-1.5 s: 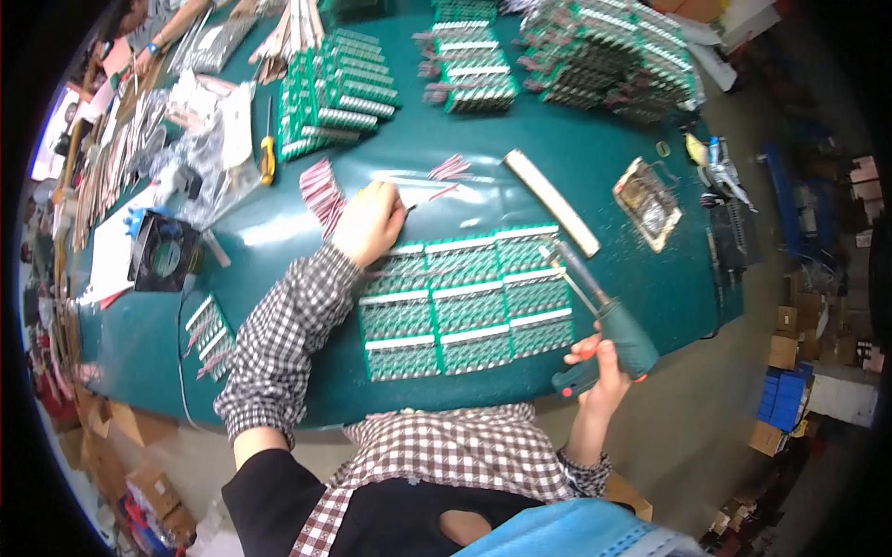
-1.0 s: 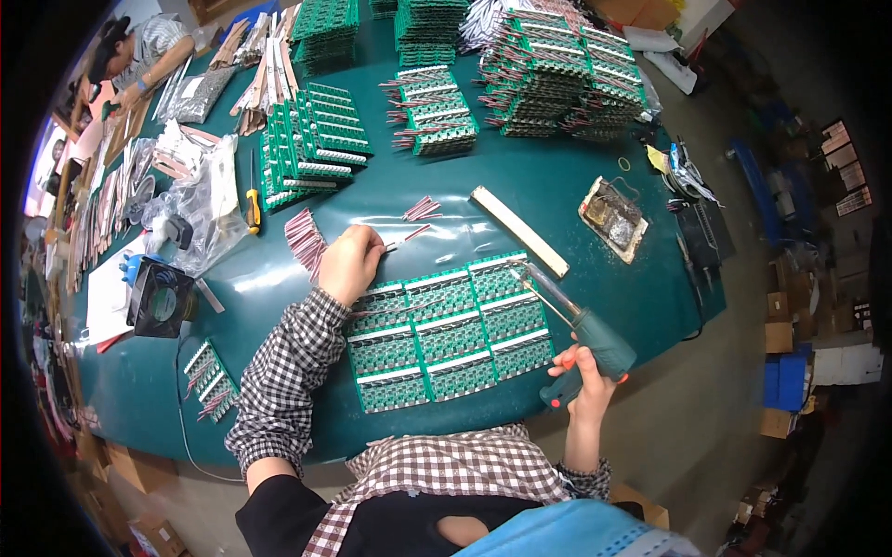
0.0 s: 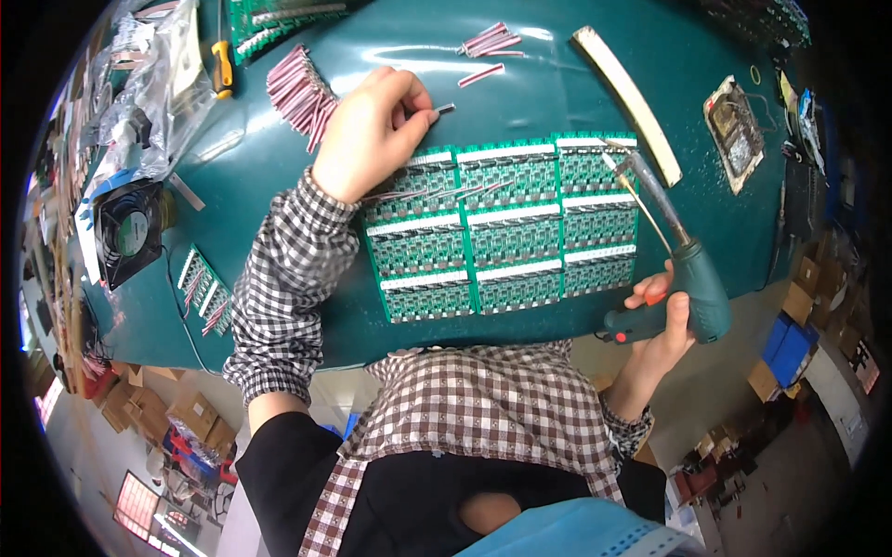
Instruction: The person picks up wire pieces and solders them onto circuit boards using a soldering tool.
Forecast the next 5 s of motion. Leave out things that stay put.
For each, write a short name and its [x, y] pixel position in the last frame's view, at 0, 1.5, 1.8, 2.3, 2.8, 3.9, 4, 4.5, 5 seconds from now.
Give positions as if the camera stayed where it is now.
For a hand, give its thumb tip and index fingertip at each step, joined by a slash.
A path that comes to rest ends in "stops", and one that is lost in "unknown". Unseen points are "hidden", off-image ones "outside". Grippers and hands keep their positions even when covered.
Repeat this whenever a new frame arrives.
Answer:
green soldering gun: [698, 285] [700, 286] [694, 292] [692, 290] [689, 293] [671, 298] [670, 296] [656, 296] [656, 296]
short red and white wire: [442, 109] hidden hidden [500, 180] [486, 181] hidden hidden hidden hidden
left hand: [427, 115]/[419, 109] [503, 171]/[502, 159] [517, 181]/[510, 172] [508, 182]/[502, 176] [492, 187]/[489, 179] [516, 180]/[507, 173] stops
right hand: [681, 290]/[671, 258] [684, 300]/[672, 264] [680, 308]/[667, 269] [676, 307]/[664, 268] [672, 310]/[661, 270] [648, 315]/[642, 280] [646, 313]/[639, 281] [617, 317]/[623, 294] [614, 314]/[623, 291]

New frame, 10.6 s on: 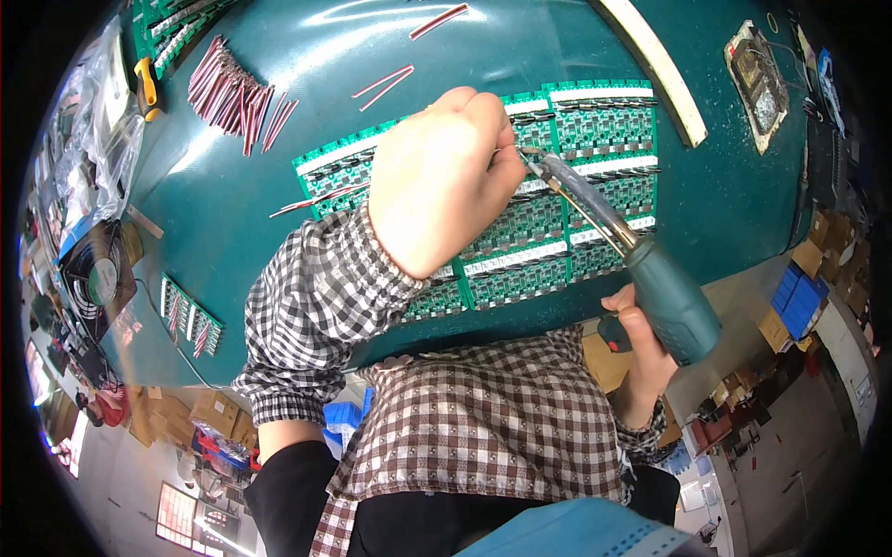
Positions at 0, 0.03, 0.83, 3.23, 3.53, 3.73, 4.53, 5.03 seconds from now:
green soldering gun: [668, 292] [668, 292] [681, 294] [667, 295] [665, 296] [664, 295] [681, 299] [729, 231]
left hand: [494, 147]/[492, 141] [494, 147]/[492, 141] [495, 156]/[486, 150] [502, 157]/[495, 150] [502, 157]/[495, 150] [502, 157]/[495, 150] [500, 155]/[493, 148] [499, 250]/[525, 202]
right hand: [621, 309]/[626, 288] [622, 308]/[626, 288] [637, 315]/[639, 288] [617, 313]/[625, 288] [619, 310]/[625, 288] [599, 315]/[638, 273] [637, 318]/[638, 282] [731, 246]/[700, 194]

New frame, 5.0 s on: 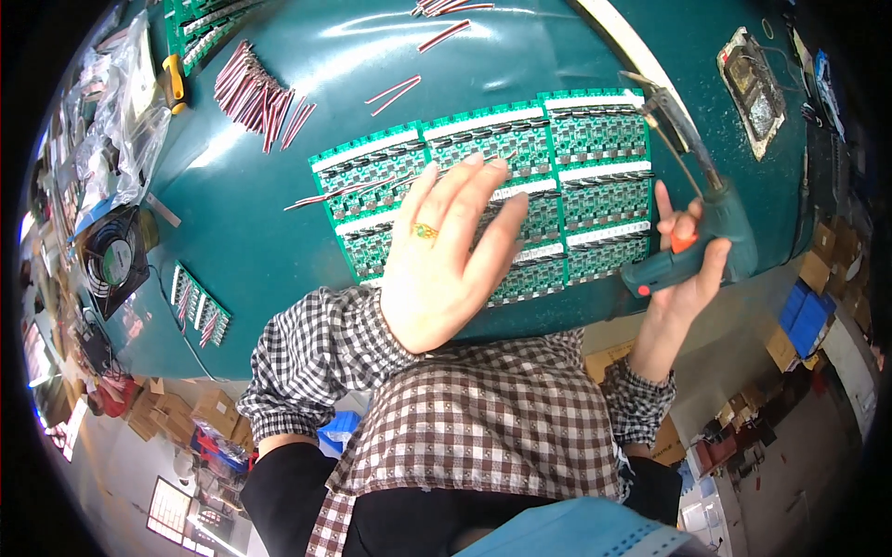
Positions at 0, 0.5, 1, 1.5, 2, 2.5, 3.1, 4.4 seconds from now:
green soldering gun: [725, 233] [713, 222] [740, 251] [741, 266] [735, 271] [732, 277] [721, 285] [680, 298]
left hand: [499, 250]/[522, 201] [474, 249]/[497, 189] [403, 102]/[387, 98] [476, 164]/[481, 150] [490, 182]/[507, 161] [500, 168]/[513, 152] [511, 150]/[506, 146] unknown
right hand: [727, 247]/[696, 198] [713, 240]/[681, 194] [737, 272]/[711, 222] [739, 288]/[711, 238] [733, 293]/[704, 242] [727, 302]/[699, 249] [700, 306]/[689, 252] [615, 320]/[662, 269]

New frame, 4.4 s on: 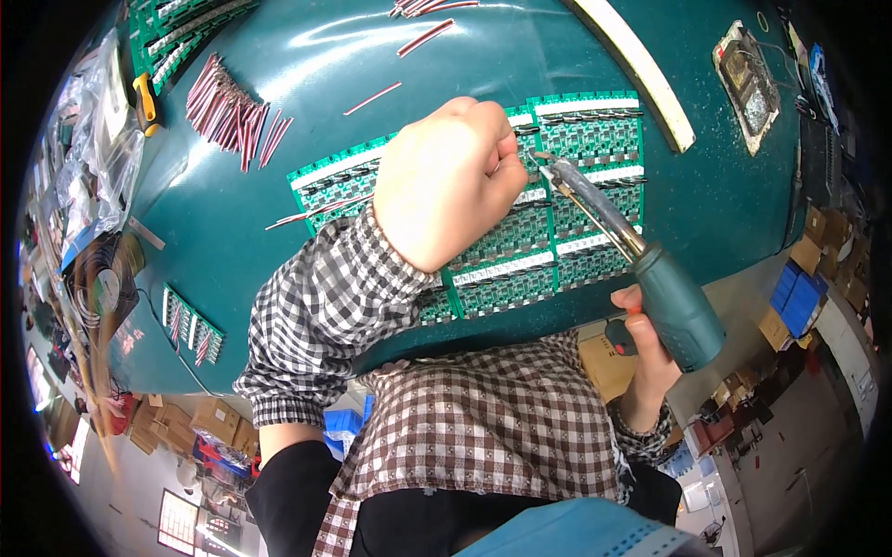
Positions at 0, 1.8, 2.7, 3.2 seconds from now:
right hand: [609, 323]/[656, 271] [607, 322]/[643, 277] stops

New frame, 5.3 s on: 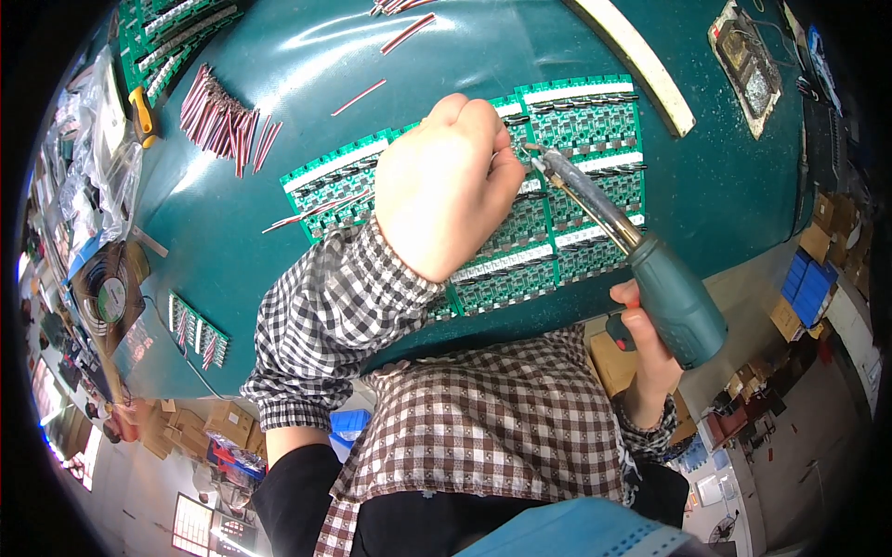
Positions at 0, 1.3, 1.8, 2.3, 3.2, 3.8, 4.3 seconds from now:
green soldering gun: [673, 292] [672, 292] [773, 300] [811, 264] [680, 287] [694, 304] [723, 296]
short red and white wire: hidden hidden hidden hidden hidden [491, 177] [525, 262]
left hand: [498, 154]/[489, 146] [496, 156]/[486, 148] [494, 157]/[485, 152] [498, 158]/[488, 152] [503, 162]/[491, 158] [491, 179]/[486, 173] [530, 262]/[523, 259]
right hand: [603, 318]/[647, 266] [610, 313]/[644, 272] [756, 307]/[751, 267] [790, 230]/[791, 216] [629, 306]/[651, 260] [644, 315]/[658, 271] [706, 322]/[685, 259]

